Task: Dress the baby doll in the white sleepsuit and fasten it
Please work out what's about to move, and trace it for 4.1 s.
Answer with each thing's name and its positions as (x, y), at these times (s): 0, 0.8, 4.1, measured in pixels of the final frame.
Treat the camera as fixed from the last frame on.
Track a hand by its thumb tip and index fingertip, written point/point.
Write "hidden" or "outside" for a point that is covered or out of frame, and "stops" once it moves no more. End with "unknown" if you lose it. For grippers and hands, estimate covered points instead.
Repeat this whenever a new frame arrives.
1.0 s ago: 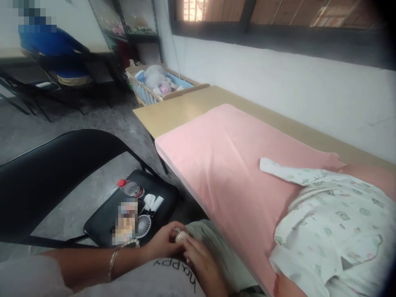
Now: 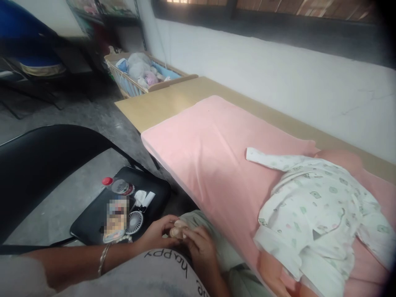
left hand: (179, 244)/(181, 223) (179, 244)/(181, 224) (176, 227)/(176, 221)

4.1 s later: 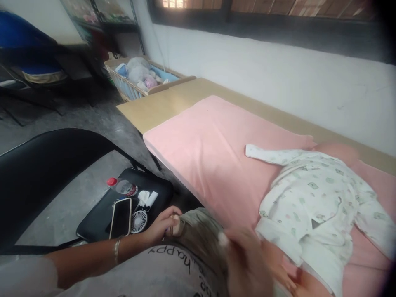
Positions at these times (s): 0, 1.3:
small cream earbud case: (176, 224) (184, 222)
left hand: (180, 221)/(179, 217) (186, 216)/(186, 217)

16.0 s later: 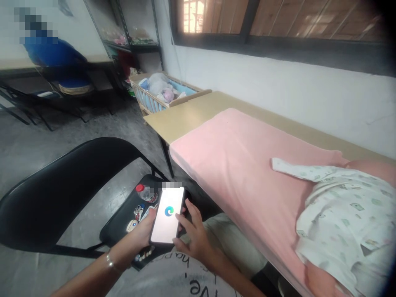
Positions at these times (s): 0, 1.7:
right hand: (176, 238)/(176, 217) (178, 238)/(174, 232)

